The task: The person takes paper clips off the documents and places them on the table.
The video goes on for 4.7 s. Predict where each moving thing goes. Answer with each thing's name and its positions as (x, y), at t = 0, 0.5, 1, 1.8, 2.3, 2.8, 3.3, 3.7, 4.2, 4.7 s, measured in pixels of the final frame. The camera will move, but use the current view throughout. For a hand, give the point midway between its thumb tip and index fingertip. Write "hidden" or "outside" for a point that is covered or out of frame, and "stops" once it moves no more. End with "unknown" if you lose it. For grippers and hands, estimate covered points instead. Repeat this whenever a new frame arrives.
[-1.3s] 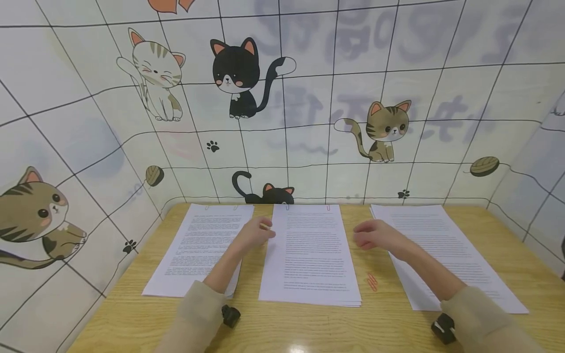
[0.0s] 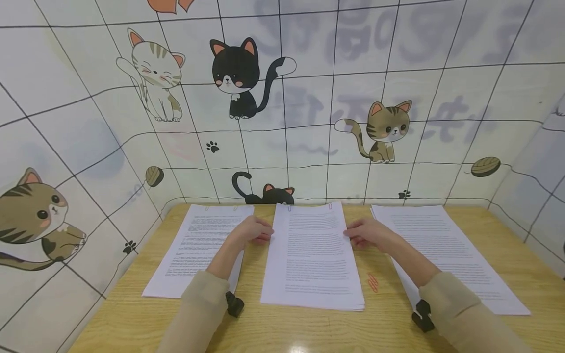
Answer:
stack of printed white papers: (311, 254) (312, 256) (312, 257) (315, 247) (314, 244) (313, 241) (305, 240) (305, 246) (304, 252) (305, 256)
pink paper clip: (330, 207) (331, 205) (330, 204) (338, 180) (343, 176) (343, 172) (344, 174) (356, 186) (367, 206) (368, 208)
blue paper clip: (289, 208) (290, 211) (288, 204) (283, 183) (283, 176) (282, 174) (279, 174) (287, 180) (299, 192) (301, 194)
right hand: (348, 233) (346, 233) (348, 232) (354, 222) (358, 220) (357, 219) (351, 222) (360, 211) (374, 203) (376, 203)

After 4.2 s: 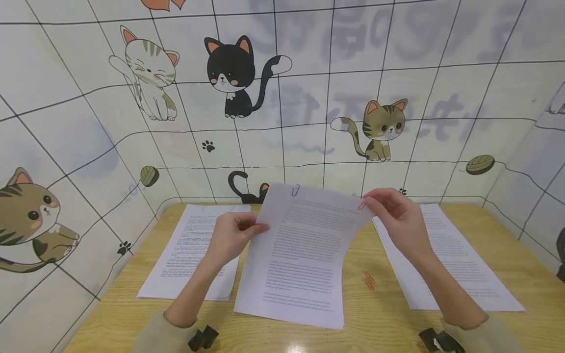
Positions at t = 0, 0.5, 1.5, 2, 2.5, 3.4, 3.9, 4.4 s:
pink paper clip: (363, 205) (364, 206) (377, 203) (371, 209) (370, 227) (376, 250) (375, 269) (374, 276)
blue paper clip: (295, 191) (297, 193) (286, 184) (281, 181) (280, 180) (280, 179) (279, 180) (274, 176)
right hand: (370, 202) (371, 202) (390, 193) (377, 204) (372, 217) (377, 245) (378, 268) (378, 273)

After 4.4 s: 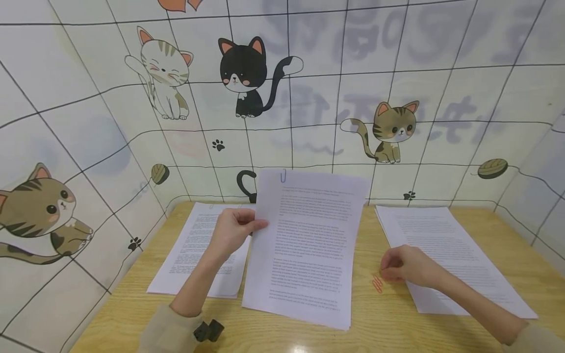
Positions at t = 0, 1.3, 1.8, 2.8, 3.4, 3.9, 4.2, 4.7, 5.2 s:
stack of printed white papers: (305, 246) (306, 244) (307, 245) (305, 250) (303, 257) (303, 262) (302, 264) stops
blue paper clip: (283, 176) (285, 175) (288, 177) (304, 188) (316, 201) (320, 205) (322, 204) stops
left hand: (270, 224) (272, 224) (273, 224) (278, 228) (281, 231) (285, 234) stops
right hand: (387, 275) (383, 224) (379, 209) (349, 194) (334, 196) (330, 202) (331, 200) stops

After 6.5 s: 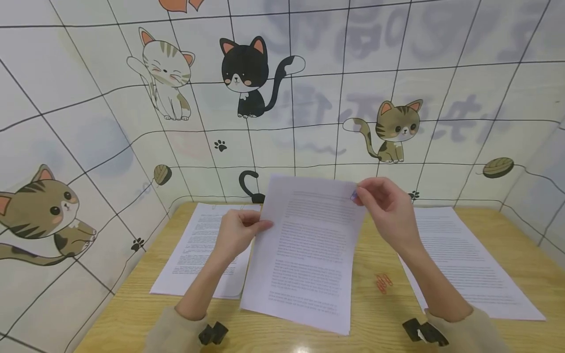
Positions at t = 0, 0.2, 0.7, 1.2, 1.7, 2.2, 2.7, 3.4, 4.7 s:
stack of printed white papers: (306, 250) (307, 249) (305, 245) (305, 238) (306, 237) stops
blue paper clip: (355, 195) (358, 204) (362, 219) (373, 235) (383, 256) (389, 277) (392, 287) stops
right hand: (362, 192) (364, 198) (368, 215) (376, 231) (385, 252) (392, 273) (393, 284) (393, 274) (375, 222)

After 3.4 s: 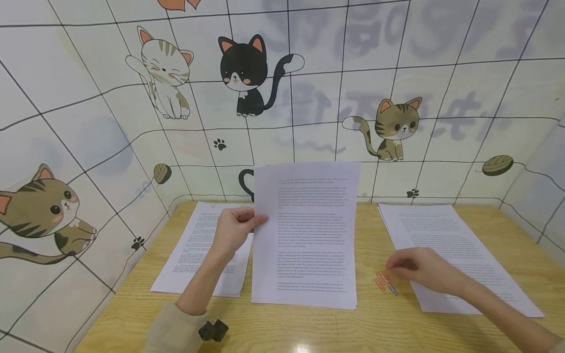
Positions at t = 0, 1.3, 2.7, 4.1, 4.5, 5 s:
stack of printed white papers: (305, 234) (307, 232) (319, 229) (318, 247) stops
left hand: (270, 219) (271, 217) (275, 222) (284, 227) (285, 231) (284, 235)
right hand: (392, 272) (374, 221) (364, 221) (356, 234) (357, 239) (358, 241)

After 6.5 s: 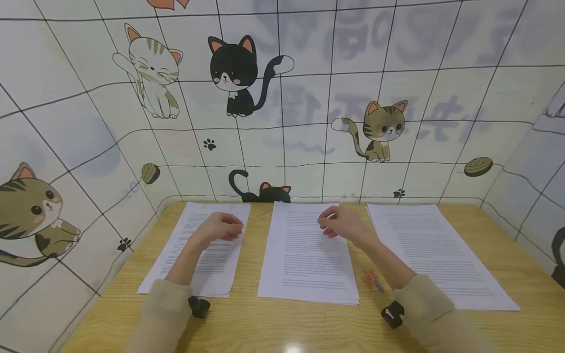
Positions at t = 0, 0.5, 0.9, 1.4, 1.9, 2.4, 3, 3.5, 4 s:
left hand: (245, 227) (226, 227) (206, 230) (186, 232) (171, 238) (171, 244) (169, 242) (167, 233) (170, 233)
right hand: (323, 220) (293, 220) (271, 230) (252, 240) (245, 246) (243, 245) (239, 241) (239, 237) (240, 235)

